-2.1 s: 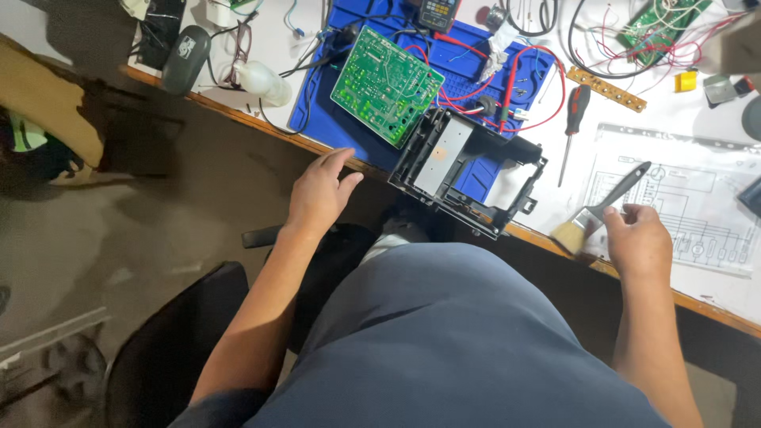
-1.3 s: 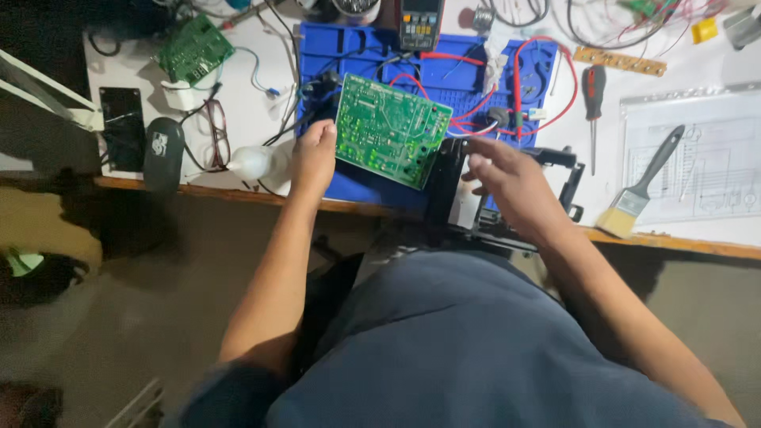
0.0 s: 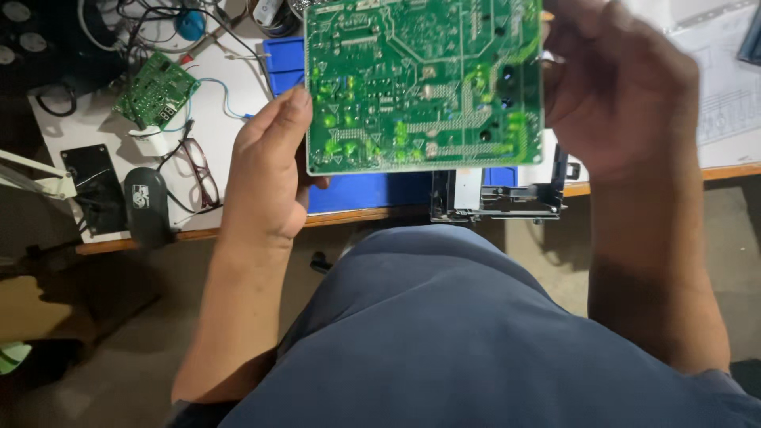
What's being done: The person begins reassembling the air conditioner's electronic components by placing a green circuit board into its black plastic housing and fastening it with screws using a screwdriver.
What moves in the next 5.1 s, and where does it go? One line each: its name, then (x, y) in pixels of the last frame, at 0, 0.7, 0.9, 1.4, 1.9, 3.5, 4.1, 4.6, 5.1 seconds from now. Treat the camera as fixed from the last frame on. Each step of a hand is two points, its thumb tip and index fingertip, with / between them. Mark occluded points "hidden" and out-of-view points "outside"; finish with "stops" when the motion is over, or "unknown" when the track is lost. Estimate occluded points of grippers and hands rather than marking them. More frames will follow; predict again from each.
green circuit board with attached wires: (424, 81) (487, 83) (507, 82) (454, 108) (511, 205) (519, 121) (493, 118) (490, 137) (487, 153)
left hand: (303, 100)/(313, 92) (384, 105)/(388, 125) (396, 110)/(417, 133) (412, 160)/(444, 170) (459, 191)/(483, 201) (530, 64)/(548, 89) (549, 22)/(551, 47) unknown
right hand: (607, 25)/(559, 21) outside/(698, 19) outside/(724, 17) (479, 206)/(471, 150) (651, 220)/(607, 162) (641, 260)/(621, 191) (601, 228)/(579, 202) outside/(656, 119) (633, 182)/(574, 153)

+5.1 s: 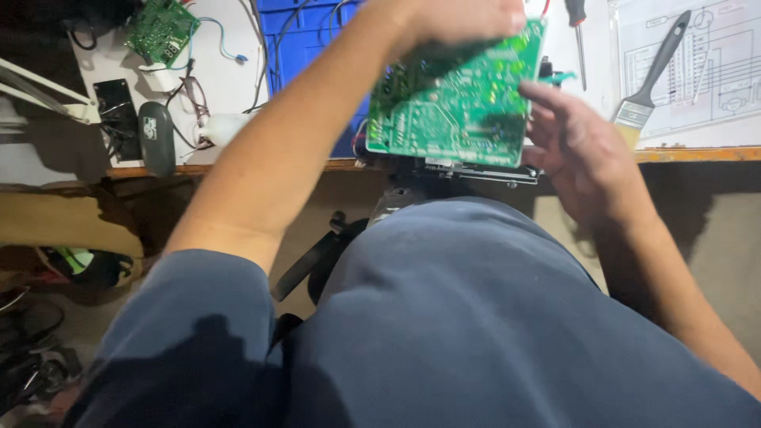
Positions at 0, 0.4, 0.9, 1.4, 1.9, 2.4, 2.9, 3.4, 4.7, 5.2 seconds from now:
green circuit board with attached wires: (452, 97) (462, 142) (406, 125) (439, 131) (452, 135) (442, 131) (459, 140) (478, 141) (484, 145) (481, 148)
black plastic housing: (476, 170) (476, 170) (504, 122) (528, 126) (530, 126) (522, 108) (541, 112) (466, 100) stops
left hand: (524, 38)/(506, 51) (522, 87)/(513, 98) (469, 53)/(474, 82) (502, 73)/(492, 90) (519, 78)/(505, 94) (501, 75)/(489, 93) (527, 78)/(506, 91) (552, 77)/(529, 88) (408, 166)/(413, 163) (395, 167)/(406, 151)
right hand: (556, 120)/(520, 93) (574, 147)/(549, 136) (568, 144)/(558, 136) (565, 139)/(563, 122) (534, 133)/(529, 119) (533, 145)/(520, 114) (526, 156)/(524, 136) (544, 154)/(547, 126) (542, 176)/(541, 178) (545, 173)/(553, 181)

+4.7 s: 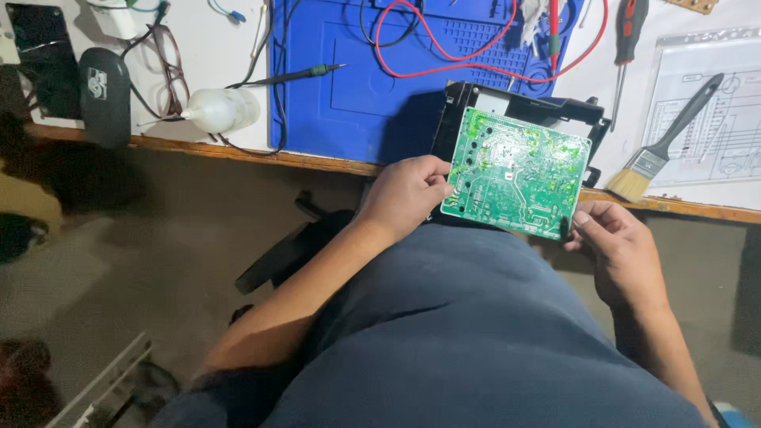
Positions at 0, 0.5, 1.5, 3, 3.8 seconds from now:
green circuit board with attached wires: (516, 174) (526, 180) (552, 27) (499, 22) (499, 22)
black plastic housing: (523, 119) (523, 119) (523, 119) (517, 150) (497, 151)
black and red screwdriver: (625, 53) (625, 53) (625, 53) (628, 38) (531, 44)
left hand: (449, 194)/(452, 190) (444, 198)/(455, 181) (475, 4)/(445, 26) (471, 105)/(473, 85) (490, 83)/(492, 74)
right hand: (579, 222)/(575, 223) (596, 228)/(600, 237) (630, 65)/(631, 76) (634, 11)/(649, 22) (506, 68)/(529, 28)

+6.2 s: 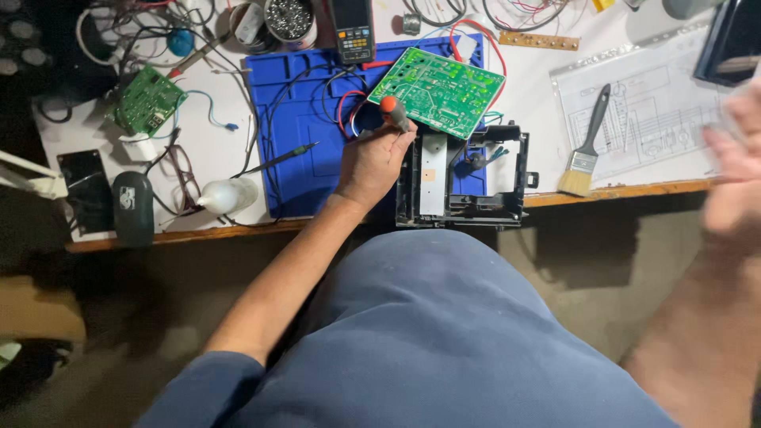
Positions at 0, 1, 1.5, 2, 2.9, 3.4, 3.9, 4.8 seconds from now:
black and red screwdriver: (396, 114) (415, 115) (412, 126) (413, 121) (409, 117) (407, 114) (416, 129) (504, 142)
left hand: (413, 141)/(414, 137) (423, 134)/(421, 122) (424, 136)/(422, 124) (424, 135)/(422, 131) (415, 132)/(412, 138) (415, 130)/(406, 140) (423, 140)/(411, 141) (419, 134)/(421, 138)

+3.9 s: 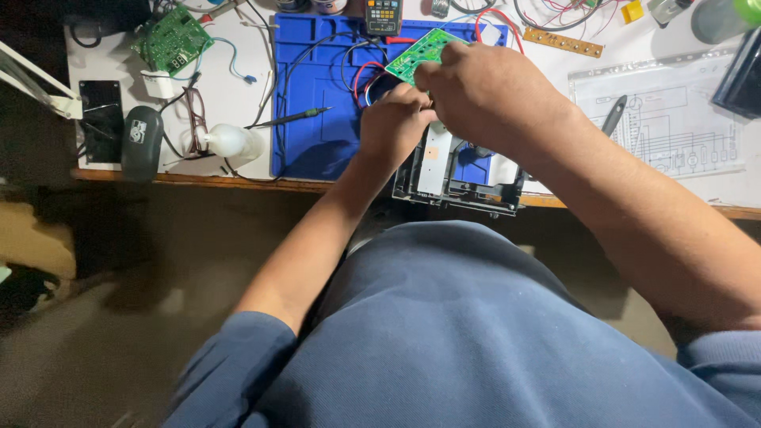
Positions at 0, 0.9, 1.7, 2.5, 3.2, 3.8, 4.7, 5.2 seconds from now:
black plastic housing: (459, 166) (459, 166) (459, 166) (463, 151) (460, 153) (461, 143) (456, 158) (456, 154)
black and red screwdriver: (426, 95) (510, 116) (557, 149) (560, 199) (554, 223) (550, 212) (536, 212) (542, 209)
small silver screw: hidden hidden (331, 113) (322, 93) stops
left hand: (433, 118)/(421, 116) (429, 109)/(432, 113) (333, 110)/(331, 113) (483, 199)/(484, 200) (500, 228)/(512, 211) (501, 226)/(517, 210) (500, 226)/(512, 210) (513, 218)/(515, 211)
right hand: (456, 100)/(451, 93) (540, 128)/(510, 118) (572, 170)/(579, 149) (555, 214)/(570, 197) (550, 240)/(567, 223) (549, 227)/(574, 216) (541, 241)/(541, 219) (558, 228)/(546, 207)

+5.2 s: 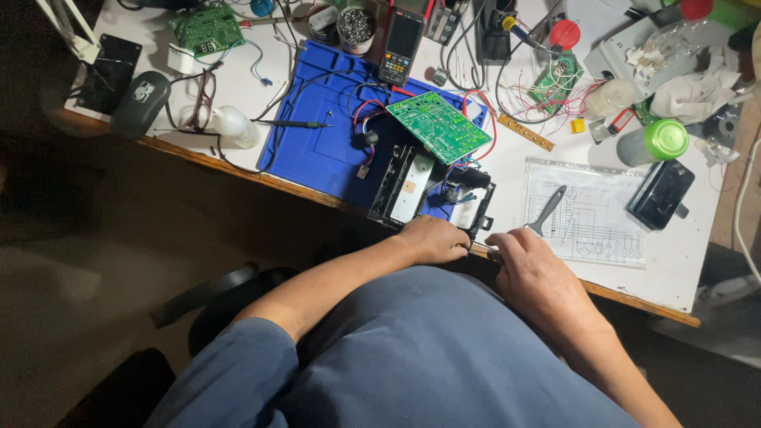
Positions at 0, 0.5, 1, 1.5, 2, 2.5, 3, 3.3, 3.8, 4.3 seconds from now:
right hand: (504, 269)/(497, 249) (495, 276)/(498, 253) (493, 270)/(504, 243) (498, 262)/(510, 239) (508, 269)/(501, 252) (506, 257)/(508, 239) stops

